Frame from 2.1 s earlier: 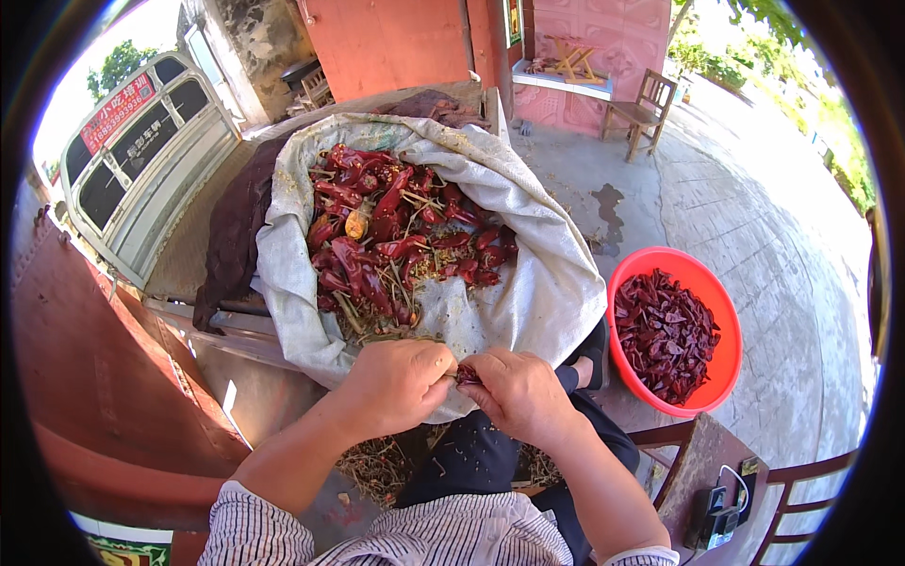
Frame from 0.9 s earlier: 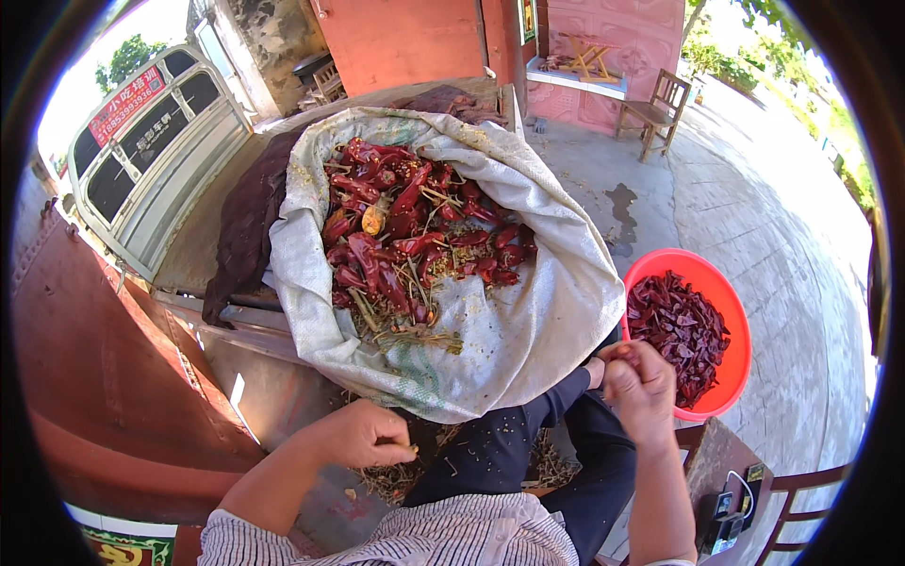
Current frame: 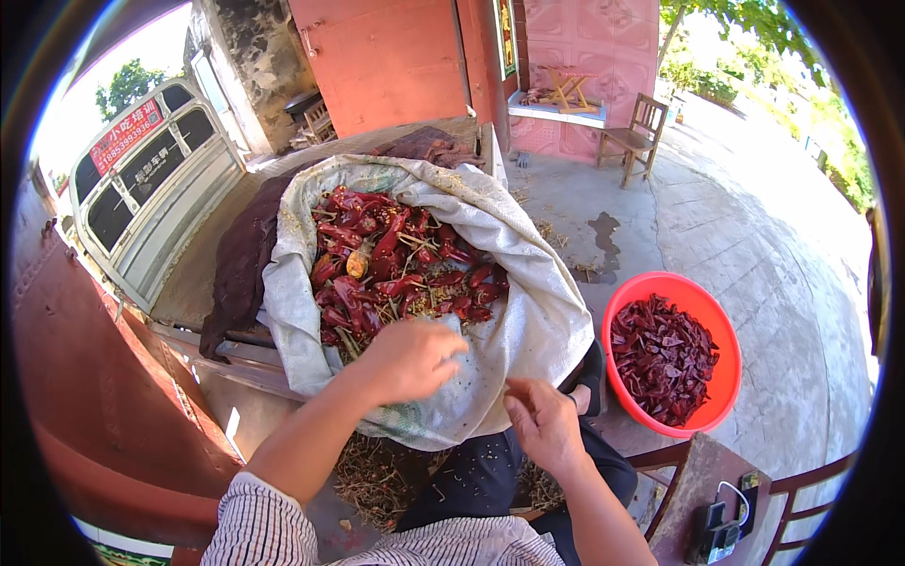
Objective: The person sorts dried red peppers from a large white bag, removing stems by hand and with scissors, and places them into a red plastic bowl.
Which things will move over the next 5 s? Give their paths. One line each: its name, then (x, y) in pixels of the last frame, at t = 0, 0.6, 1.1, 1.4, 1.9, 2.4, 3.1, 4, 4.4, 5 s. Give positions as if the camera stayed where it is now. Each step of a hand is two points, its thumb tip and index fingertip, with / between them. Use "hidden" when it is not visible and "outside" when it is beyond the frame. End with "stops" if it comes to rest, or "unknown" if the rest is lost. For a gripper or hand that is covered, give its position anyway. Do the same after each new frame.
dried red pepper: hidden hidden (408, 321) (427, 357) (447, 412) (454, 416) (446, 422) (413, 491) (458, 463) (477, 419)
dried red pepper with pale patch: hidden hidden hidden hidden (403, 324) (403, 324) (403, 324) (403, 324) (403, 324) (440, 393)
left hand: (455, 374)/(459, 355) (432, 299)/(445, 297) (397, 329)/(411, 305) (422, 369)/(436, 328) (430, 415)/(445, 389) (441, 420)/(441, 403) (432, 405)/(449, 413) (382, 432)/(383, 441) (394, 372)/(377, 355) (425, 409)/(415, 398)
right hand: (504, 407)/(509, 389) (484, 455)/(483, 445) (469, 438)/(467, 429) (470, 406)/(467, 392) (459, 417)/(442, 413) (433, 427)/(435, 423) (440, 435)/(441, 436) (410, 502)/(402, 491) (440, 470)/(437, 460) (445, 423)/(444, 406)

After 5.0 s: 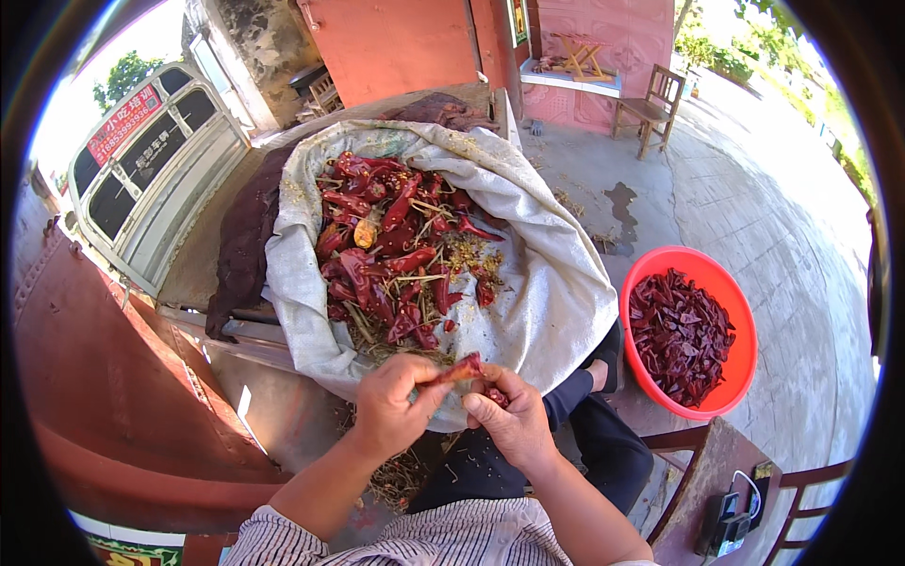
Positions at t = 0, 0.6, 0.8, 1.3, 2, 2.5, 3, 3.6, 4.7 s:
large white woven sack: (441, 266) (441, 266) (441, 266) (441, 266) (439, 271) (432, 220) (445, 240) (442, 259) (448, 273)
dark-handled scissors: hidden hidden hidden hidden hidden (442, 292) hidden hidden (564, 495)
dried red pepper: (496, 398) (510, 417) (510, 422) hidden hidden hidden hidden hidden hidden
dried red pepper with pale patch: (458, 371) (479, 406) (478, 410) (503, 424) (482, 455) (452, 430) (394, 378) (416, 331) (443, 360)
left hand: (442, 386)/(431, 375) (470, 419)/(471, 390) (474, 422)/(476, 397) (481, 430)/(480, 415) (481, 462)/(485, 447) (420, 277)/(421, 242) (416, 391)/(418, 372) (419, 326)/(418, 314) (452, 368)/(450, 349)
right hand: (463, 402)/(462, 383) (484, 418)/(489, 402) (482, 422)/(489, 411) (573, 402)/(591, 372) (551, 297)/(536, 303) (526, 280)/(516, 271) (434, 299)/(433, 263) (512, 396)/(510, 365) (541, 537)/(545, 519)

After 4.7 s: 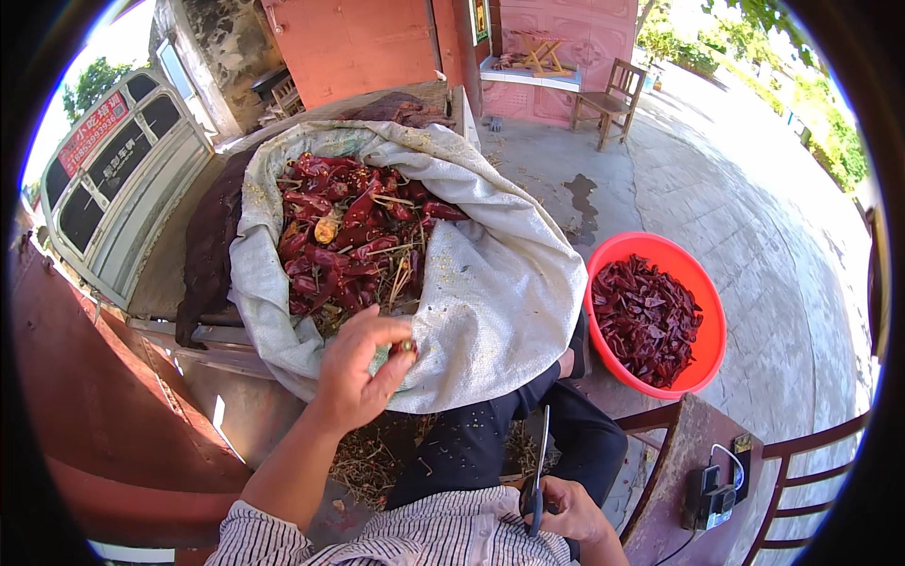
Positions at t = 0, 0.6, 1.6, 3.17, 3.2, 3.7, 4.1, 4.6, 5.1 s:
dark-handled scissors: (539, 478) (532, 444) (529, 401) (548, 406) (546, 405) (537, 448) (534, 448) (522, 444) (516, 447)
dried red pepper with pale patch: (403, 347) (468, 407) (481, 443) (489, 429) (487, 428) (486, 428) (475, 425) (464, 420) (459, 421)
left hand: (415, 357)/(411, 338) (459, 408)/(463, 385) (469, 447)/(473, 431) (484, 435)/(484, 416) (484, 433)/(482, 416) (484, 434)/(488, 426) (478, 435)/(478, 424) (467, 432)/(458, 422) (462, 431)/(454, 423)
right hand: (521, 523)/(524, 505) (511, 491)/(511, 471) (484, 447)/(493, 425) (500, 426)/(501, 415) (498, 426)/(500, 415) (514, 499)/(548, 470) (534, 495)/(569, 463) (534, 489)/(565, 466) (514, 493)/(559, 473)

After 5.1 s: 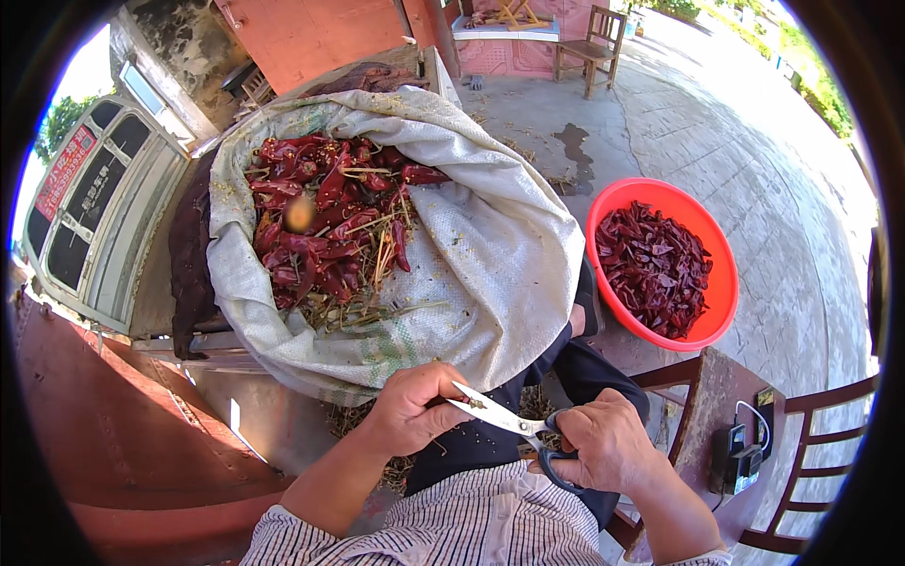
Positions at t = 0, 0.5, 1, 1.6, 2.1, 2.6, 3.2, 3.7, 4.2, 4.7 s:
large white woven sack: (394, 245) (394, 245) (394, 245) (389, 243) (369, 233) (380, 246) (378, 204) (369, 213) (376, 235) (354, 231)
dark-handled scissors: (527, 427) (535, 433) (589, 419) (536, 433) (465, 367) (500, 353) (500, 323) hidden hidden hidden
dried red pepper with pale patch: (464, 403) (477, 408) (481, 406) (433, 351) (213, 86) (323, 255) hidden hidden hidden (362, 318)
left hand: (468, 415)/(459, 405) (479, 418)/(473, 406) (470, 412)/(467, 402) (429, 357)/(422, 348) (217, 88)/(228, 88) (308, 264)/(305, 251) (336, 272)/(311, 229) (333, 305)/(300, 257) (393, 399)/(398, 367) (371, 339)/(363, 316)
right hand: (531, 474)/(578, 448) (527, 470)/(567, 454) (585, 453)/(600, 442) (549, 460)/(567, 447) (495, 399)/(506, 376) (487, 371)/(493, 346) (515, 354)/(528, 330) (420, 292)/(405, 248) (414, 283)/(424, 235) (488, 393)/(486, 385)

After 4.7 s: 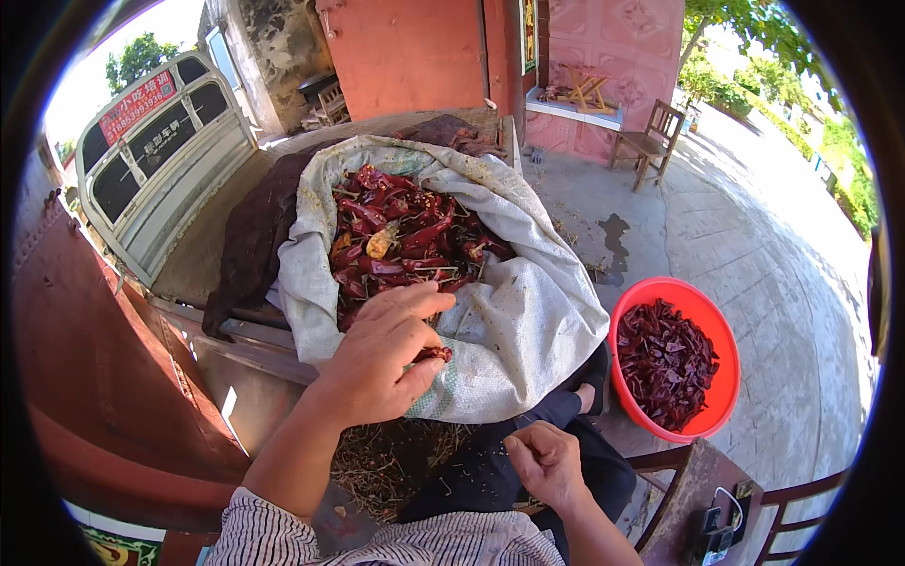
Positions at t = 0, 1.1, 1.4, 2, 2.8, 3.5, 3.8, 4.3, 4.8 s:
dried red pepper with pale patch: (433, 355) (479, 431) (475, 441) (458, 420) (458, 428) (444, 433) hidden hidden hidden
dried red pepper: hidden hidden (376, 327) (479, 394) (459, 391) hidden hidden hidden hidden
dried red pepper: hidden hidden hidden hidden (409, 339) (452, 406) (451, 408) (461, 420) hidden
left hand: (435, 374)/(435, 353) (397, 351)/(391, 320) (360, 337)/(353, 323) (421, 378)/(410, 366) (378, 374)/(376, 369) (431, 404)/(434, 392) (437, 402)/(436, 398) (409, 382)/(412, 394) (372, 408)/(370, 388)
right hand: (508, 444)/(509, 437) (497, 418)/(477, 427) (489, 424)/(480, 427) (463, 408)/(455, 403) (440, 396)/(434, 402) (433, 420)/(434, 415) (423, 425)/(437, 425) (449, 427)/(455, 415) (649, 363)/(668, 339)

